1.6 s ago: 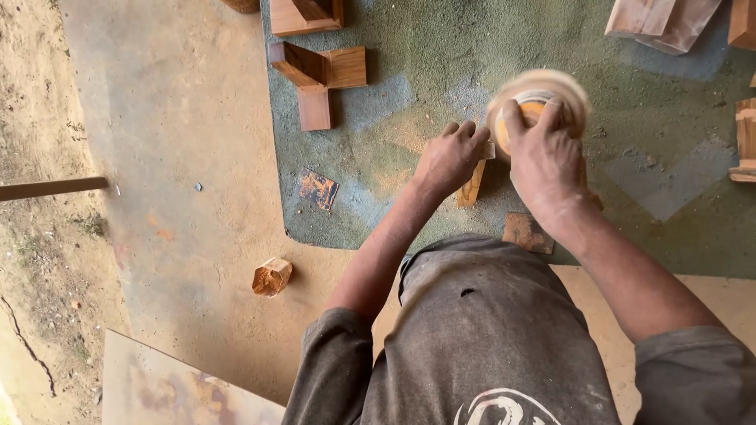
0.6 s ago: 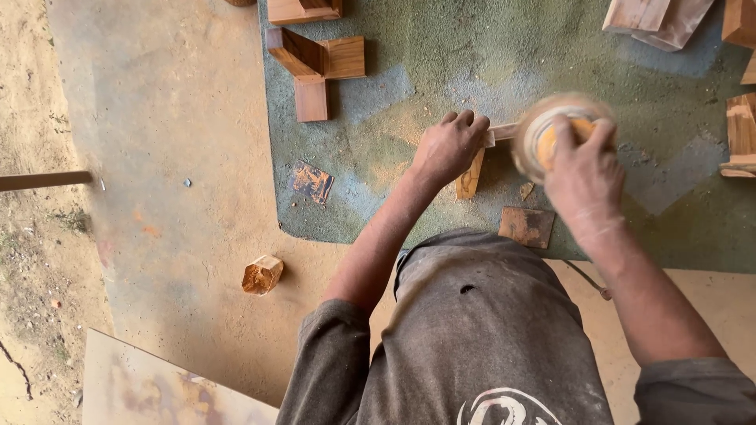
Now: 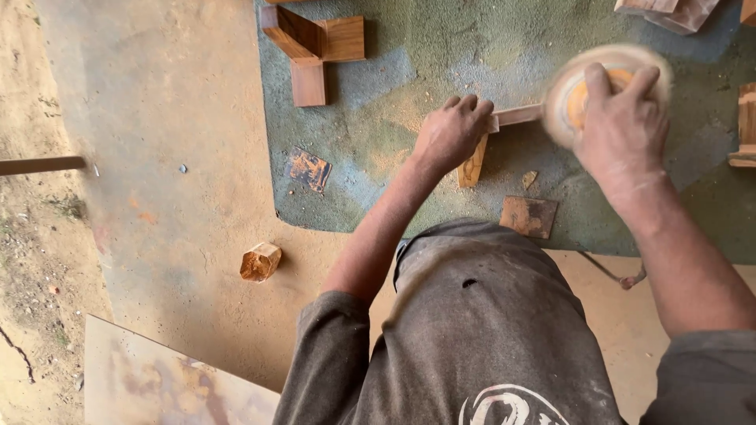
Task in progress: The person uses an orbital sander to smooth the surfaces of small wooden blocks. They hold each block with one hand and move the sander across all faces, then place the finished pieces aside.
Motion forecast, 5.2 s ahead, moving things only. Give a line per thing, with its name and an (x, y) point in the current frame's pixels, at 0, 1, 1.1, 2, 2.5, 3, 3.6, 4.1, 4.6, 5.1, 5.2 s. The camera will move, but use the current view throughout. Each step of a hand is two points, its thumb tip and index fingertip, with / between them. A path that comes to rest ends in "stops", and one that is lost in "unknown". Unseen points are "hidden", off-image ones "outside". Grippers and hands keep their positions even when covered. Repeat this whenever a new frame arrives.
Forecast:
yellow and grey orbital sander: (602, 99) (577, 106) (556, 107) (563, 138) (541, 114) (635, 144) (585, 201) (500, 166) (576, 175) (477, 157) (479, 145)
three-armed wooden block piece: (487, 128) (486, 135) (484, 139) (483, 138) (482, 139) (488, 132) (437, 155) (442, 146) (444, 156) (439, 161) (438, 156)
left hand: (486, 127)/(481, 115) (480, 136)/(483, 119) (482, 137)/(484, 120) (479, 138)/(477, 124) (487, 134)/(482, 120) (485, 128)/(482, 118) (410, 170)/(402, 157) (412, 161)/(409, 140) (442, 175)/(411, 147) (432, 130)/(431, 114) (428, 131)/(434, 118)
right hand: (580, 135)/(595, 79) (564, 133)/(574, 81) (552, 134)/(555, 86) (552, 170)/(572, 113) (543, 138)/(532, 91) (619, 168)/(665, 100) (571, 225)/(618, 170) (499, 202)/(520, 136) (567, 193)/(610, 142) (471, 181)/(478, 133) (467, 168)/(478, 119)

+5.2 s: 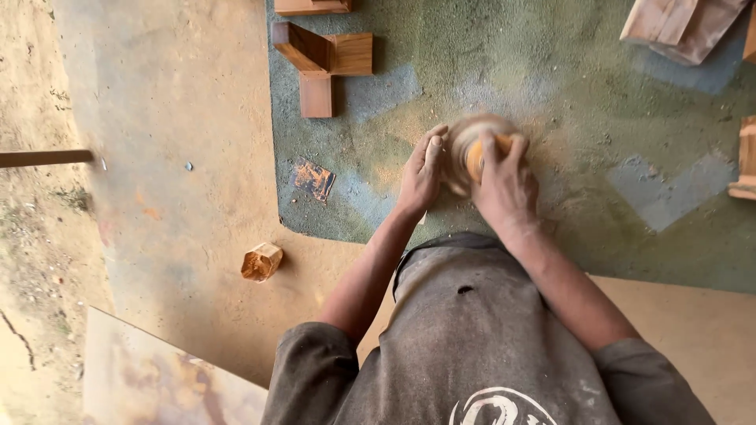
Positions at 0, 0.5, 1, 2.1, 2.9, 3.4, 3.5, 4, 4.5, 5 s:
yellow and grey orbital sander: (487, 156) (476, 163) (515, 167) (490, 164) (485, 134) (519, 172) (506, 172) (486, 163) (521, 183) (491, 180)
three-armed wooden block piece: (444, 165) (441, 190) (449, 177) (444, 181) (450, 176) (454, 171) (452, 172) (445, 174) stops
left hand: (435, 141)/(443, 127) (428, 163)/(407, 139) (440, 160)/(432, 136) (457, 155)/(438, 129) (470, 154)/(452, 128) (459, 158)/(429, 137) (458, 159)/(430, 137) (461, 158)/(437, 133) stops
right hand: (473, 178)/(486, 130) (471, 183)/(484, 140) (499, 189)/(525, 144) (489, 187)/(497, 142) (480, 156)/(503, 104) (503, 191)/(531, 143) (495, 197)/(520, 151) (474, 185)/(499, 135) (507, 205)/(537, 158) (477, 202)/(497, 153)

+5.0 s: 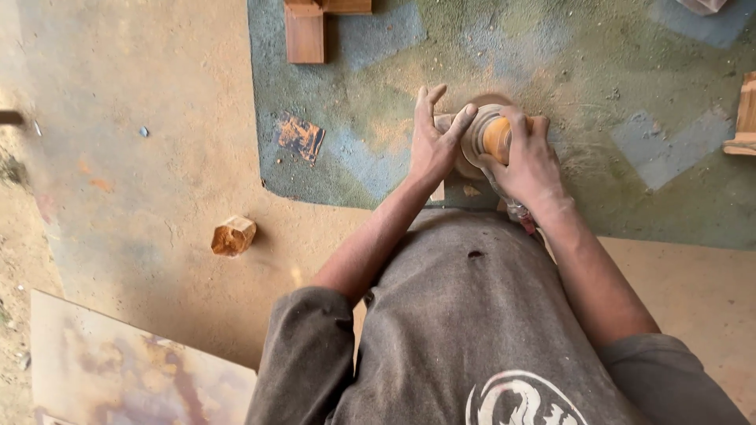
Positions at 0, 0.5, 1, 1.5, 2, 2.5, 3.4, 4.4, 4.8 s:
yellow and grey orbital sander: (494, 137) (594, 186) (588, 182) (548, 168) (500, 159) (503, 172) (548, 169) (564, 175) (529, 173)
three-armed wooden block piece: (448, 130) (460, 121) (439, 168) (453, 142) (439, 148) (446, 147) (450, 156) stops
left hand: (471, 112)/(438, 84) (442, 152)/(427, 105) (425, 200)/(405, 154) (437, 160)/(427, 127) (437, 169)/(432, 140) (444, 167)/(439, 138) (438, 173)/(435, 145) (435, 177)/(436, 149) (441, 179)/(443, 152)
right hand: (477, 161)/(502, 107) (572, 202)/(630, 165) (570, 203)/(624, 163) (538, 202)/(567, 123) (493, 191)/(515, 124) (498, 212)/(515, 143) (541, 207)/(566, 136) (566, 220)/(570, 149) (538, 214)/(532, 152)

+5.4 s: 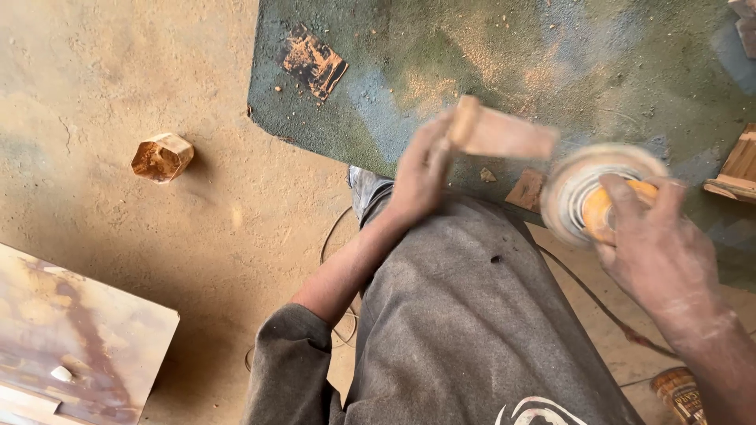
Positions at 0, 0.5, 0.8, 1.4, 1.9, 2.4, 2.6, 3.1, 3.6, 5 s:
yellow and grey orbital sander: (607, 201) (652, 198) (602, 189) (595, 185) (602, 191) (594, 194) (657, 224) (587, 219) (643, 212) (564, 167)
three-armed wooden block piece: (484, 132) (490, 133) (491, 136) (492, 142) (493, 138) (492, 136) (497, 134) (471, 114) (484, 119) (503, 119)
left hand: (439, 134)/(446, 110) (476, 154)/(462, 110) (484, 159)/(473, 114) (492, 172)/(485, 129) (487, 165)/(481, 122) (484, 159)/(482, 121) (479, 153)/(475, 112) (460, 168)/(444, 93) (469, 138)/(466, 69) (472, 142)/(487, 102)
right hand: (601, 247)/(611, 183) (624, 234)/(694, 180) (584, 236)/(616, 168) (587, 239)/(598, 173) (593, 245)/(599, 177) (591, 233)/(616, 174) (637, 244)/(691, 191) (568, 236)/(625, 201) (605, 232)/(686, 211) (541, 205)/(582, 145)

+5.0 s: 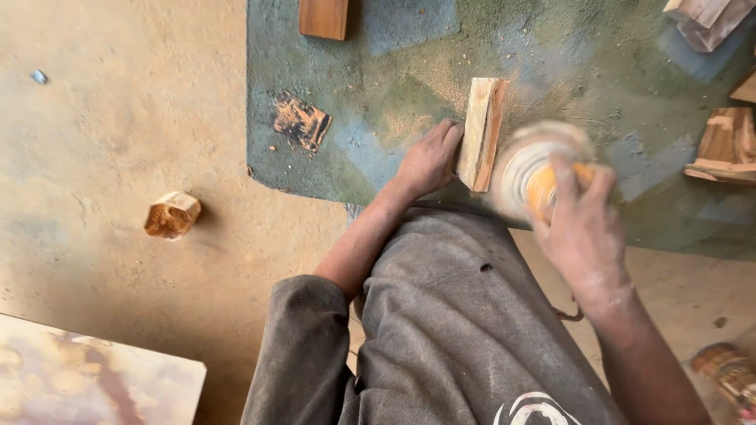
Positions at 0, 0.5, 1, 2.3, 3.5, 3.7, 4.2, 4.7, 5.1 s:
yellow and grey orbital sander: (545, 178) (579, 196) (597, 192) (600, 196) (612, 218) (556, 192) (559, 178) (650, 188) (598, 182)
three-armed wooden block piece: (482, 139) (489, 147) (497, 144) (510, 139) (493, 142) (487, 143) (498, 136) (495, 149) (444, 142)
left hand: (458, 163)/(464, 127) (459, 175)/(464, 128) (466, 173)/(469, 129) (470, 168)/(477, 125) (464, 167)/(467, 120) (465, 167)/(469, 124) (470, 167)/(471, 124) (466, 171)/(468, 127) (398, 141)/(429, 110)
right hand: (531, 216)/(556, 157) (568, 239)/(584, 181) (581, 233)/(602, 173) (581, 229)/(614, 168) (592, 245)/(651, 199) (543, 225)/(584, 167) (543, 209)/(589, 153) (631, 203)/(697, 164) (575, 202)/(635, 168)

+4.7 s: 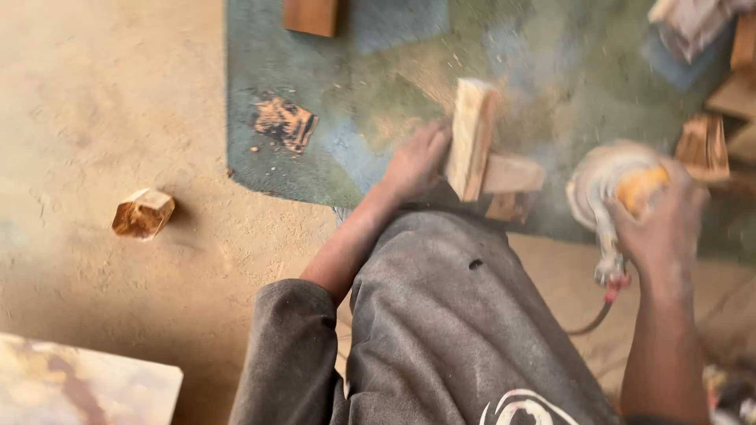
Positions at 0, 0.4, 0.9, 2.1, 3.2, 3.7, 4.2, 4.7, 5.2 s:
yellow and grey orbital sander: (626, 191) (578, 185) (454, 159) (476, 133) (467, 125) (483, 144) (498, 147) (483, 156) (477, 142)
three-armed wooden block piece: (480, 151) (429, 143) (416, 122) (414, 129) (410, 124) (417, 129) (418, 131) (408, 120) (408, 124)
left hand: (451, 172)/(454, 128) (383, 141)/(415, 110) (432, 117)/(403, 87) (433, 125)/(387, 79) (442, 121)/(391, 76) (441, 120)/(394, 77) (442, 123)/(397, 77) (416, 121)/(384, 71) (416, 131)/(392, 71)
right hand: (608, 206)/(669, 170) (556, 204)/(613, 173) (447, 189)/(466, 140) (465, 155)/(503, 112) (462, 150)/(488, 100) (463, 171)/(497, 130) (477, 166)/(515, 126) (469, 180)/(500, 136) (461, 164)/(495, 118)

